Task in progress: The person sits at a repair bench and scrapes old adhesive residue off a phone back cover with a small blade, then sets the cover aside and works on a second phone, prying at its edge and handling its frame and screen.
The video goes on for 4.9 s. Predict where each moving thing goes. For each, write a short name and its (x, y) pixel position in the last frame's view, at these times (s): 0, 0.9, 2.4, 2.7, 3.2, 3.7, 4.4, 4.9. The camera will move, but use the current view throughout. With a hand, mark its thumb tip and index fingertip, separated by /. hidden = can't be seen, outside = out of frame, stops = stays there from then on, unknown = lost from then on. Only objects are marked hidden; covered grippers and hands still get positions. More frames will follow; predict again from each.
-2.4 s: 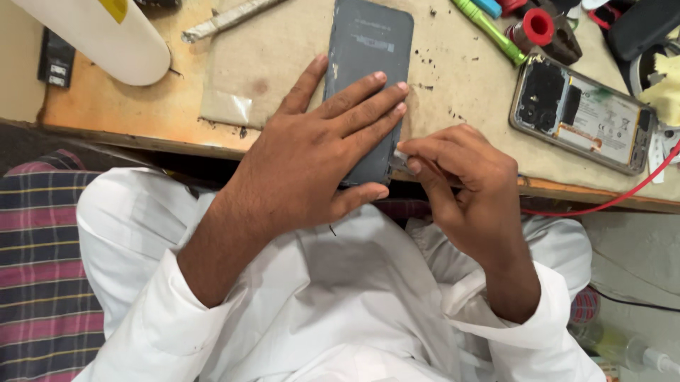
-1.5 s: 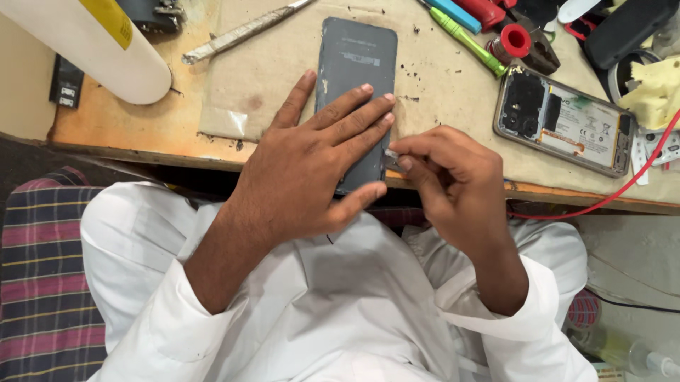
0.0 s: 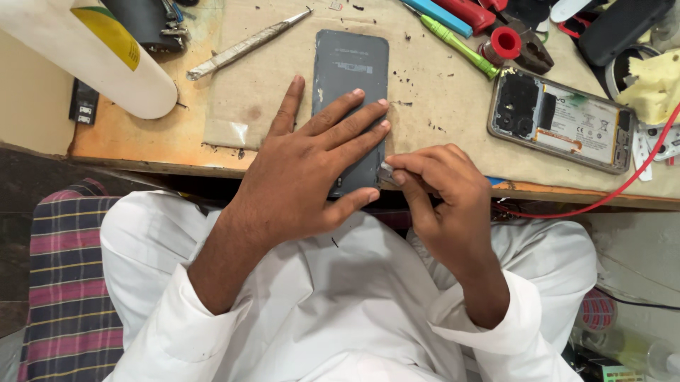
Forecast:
small razor blade: (387, 170) (380, 170) (387, 176) (382, 179) (384, 182) (379, 185) (388, 179) (385, 175)
left hand: (376, 199)/(385, 124) (370, 208)/(376, 121) (373, 221)/(380, 122) (373, 215)/(378, 122) (374, 215)/(378, 124) (379, 205)/(379, 124) (377, 206)/(380, 123) (381, 210)/(380, 116)
right hand: (399, 173)/(393, 160) (388, 176)/(383, 165) (401, 184)/(395, 171) (396, 186)/(388, 173) (397, 186)/(392, 175) (391, 190)/(385, 180) (399, 184)/(397, 174) (393, 178)/(392, 168)

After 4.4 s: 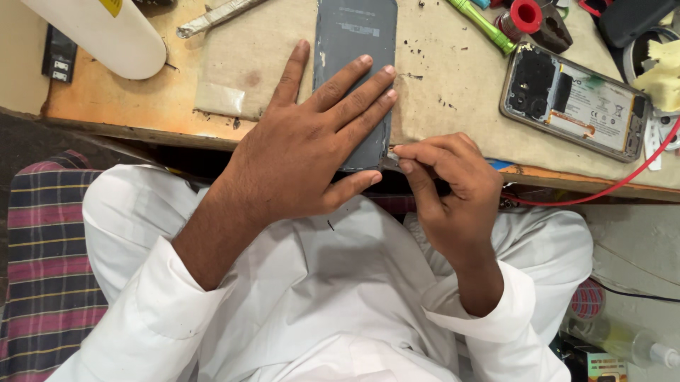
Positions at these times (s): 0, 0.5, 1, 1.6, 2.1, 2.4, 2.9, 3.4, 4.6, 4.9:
phone back cover, gold outside and grey inside: (354, 76) (353, 70) (354, 70) (351, 60) (336, 54) (333, 67) (325, 25) (317, 1) (308, 9) (315, 13)
small razor blade: (393, 154) (390, 150) (396, 161) (415, 132) (395, 139) (383, 149) (367, 79) (360, 70) (372, 83) (374, 89)
left hand: (380, 181)/(387, 93) (384, 186)/(388, 86) (389, 185)/(387, 86) (389, 169)/(382, 74) (384, 165)/(366, 63) (376, 176)/(365, 74) (376, 142)/(361, 31) (375, 148)/(355, 6) (370, 156)/(346, 14) (375, 155)/(352, 17)
right hand: (404, 159)/(403, 149) (398, 153)/(398, 142) (403, 162)/(404, 149) (424, 138)/(420, 108) (408, 136)/(403, 126) (398, 142)/(391, 132) (381, 89)/(370, 70) (377, 82)/(363, 67) (382, 88)/(370, 78) (385, 92)/(371, 80)

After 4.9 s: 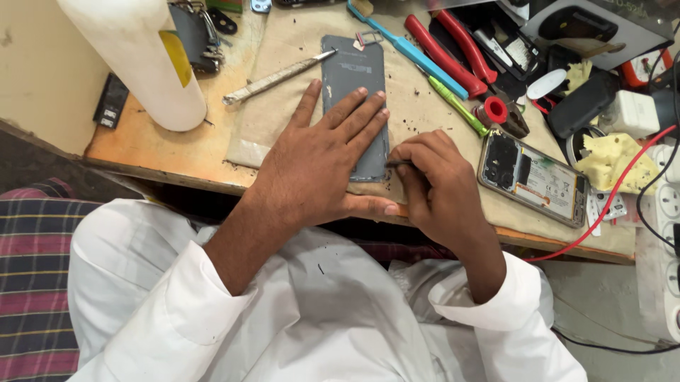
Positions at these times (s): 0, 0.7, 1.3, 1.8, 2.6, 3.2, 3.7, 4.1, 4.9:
phone back cover, gold outside and grey inside: (355, 104) (357, 102) (358, 103) (360, 106) (357, 115) (360, 129) (375, 147) (374, 143) (404, 225)
small razor blade: (395, 163) (396, 161) (395, 162) (395, 165) (394, 183) (418, 167) (423, 142) (406, 140) (406, 140)
left hand: (394, 215)/(381, 108) (395, 217)/(384, 108) (398, 217)/(386, 109) (399, 220)/(387, 112) (395, 232)/(383, 119) (392, 226)/(387, 138) (307, 134)/(314, 111) (262, 131)/(261, 117) (197, 234)/(224, 221)
right hand: (403, 166)/(395, 157) (404, 164)/(396, 154) (406, 166)/(398, 156) (406, 168)/(399, 160) (408, 190)/(399, 184) (427, 186)/(424, 168) (442, 171)/(488, 115) (465, 146)/(461, 132) (471, 253)/(466, 242)

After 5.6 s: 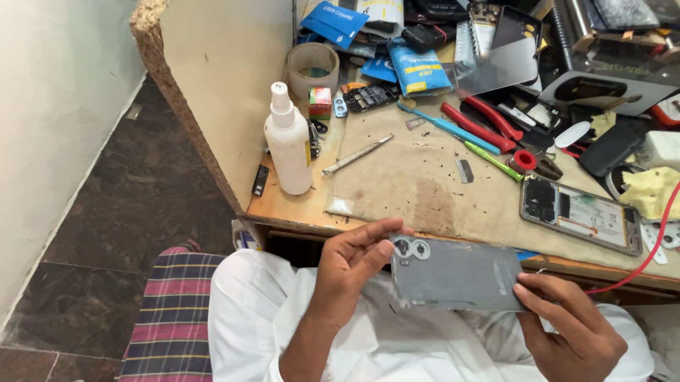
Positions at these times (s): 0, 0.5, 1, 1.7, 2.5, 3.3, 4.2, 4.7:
phone back cover, gold outside and grey inside: (457, 275) (509, 310) (460, 251) (399, 179) (413, 180) (413, 180) (554, 157) (603, 122)
opened phone with exposed battery: (579, 214) (579, 214) (579, 214) (579, 214) (626, 205) (387, 251) (372, 253) (369, 252)
SIM card tray: (415, 123) (415, 123) (415, 123) (415, 123) (415, 123) (415, 123) (415, 123) (443, 127)
left hand: (391, 248)/(399, 224) (347, 229)/(367, 208) (295, 231)/(367, 198) (474, 255)/(479, 209) (482, 237)/(483, 217) (349, 233)/(379, 205) (322, 237)/(367, 206) (323, 238)/(373, 211)
right hand: (519, 299)/(522, 281) (516, 317)/(505, 309) unknown

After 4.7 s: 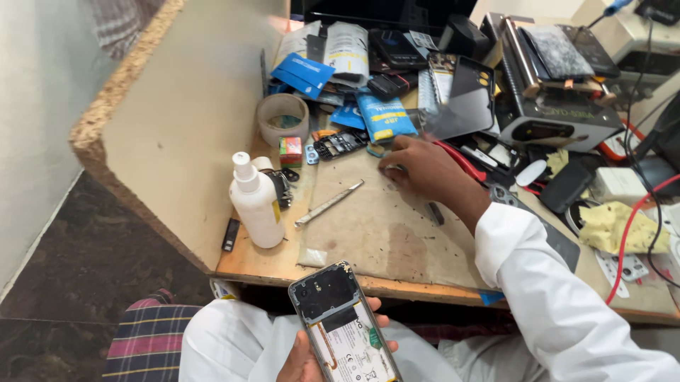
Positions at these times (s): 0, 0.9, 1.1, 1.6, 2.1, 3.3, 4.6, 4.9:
opened phone with exposed battery: (343, 330) (380, 329) (384, 335) (388, 339) (390, 338) (391, 341) (397, 347) (397, 349)
SIM card tray: (408, 184) (491, 215) (503, 235) (530, 221) (542, 240) (515, 230) (533, 241) (534, 252)
left hand: (294, 324)/(346, 284) (340, 327)/(386, 291) (344, 331)/(389, 296) (348, 336)/(392, 301) (349, 336)/(392, 299) (353, 338)/(395, 304) (356, 344)/(399, 309) (356, 346)/(400, 311)
right hand: (389, 178)/(382, 169) (511, 228)/(563, 168) (526, 249)/(593, 192) (572, 245)/(594, 206) (585, 252)/(592, 238) (550, 256)/(544, 225) (581, 269)/(565, 231) (579, 280)/(581, 238)

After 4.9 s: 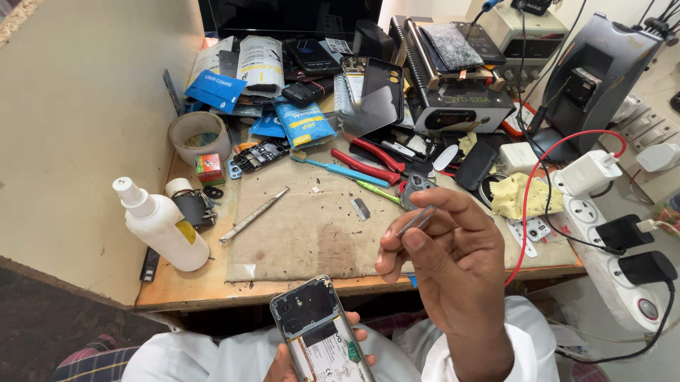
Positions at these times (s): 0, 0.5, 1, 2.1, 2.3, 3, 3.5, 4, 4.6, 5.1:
opened phone with exposed battery: (321, 334) (321, 336) (318, 309) (309, 215) stops
SIM card tray: (415, 221) (423, 226) (422, 232) (426, 266) (419, 271) (413, 289) (420, 303) (413, 318) (404, 291) (404, 294)
left hand: (277, 339)/(325, 299) (276, 340)/(323, 300) (305, 286)/(328, 268) (411, 290)/(402, 269) (401, 292)/(396, 284) (395, 301)/(401, 301) (407, 313)/(394, 306) (395, 310)/(378, 309) (382, 300)/(383, 300) (394, 307)/(388, 306)
right hand: (419, 234)/(418, 198) (414, 244)/(419, 199) (421, 240)/(430, 221) (433, 271)/(423, 266) (441, 276)/(418, 266) (448, 276)/(426, 280) (450, 291)/(431, 290) (445, 322)/(436, 316) (436, 284)/(417, 273) (430, 288)/(413, 266)

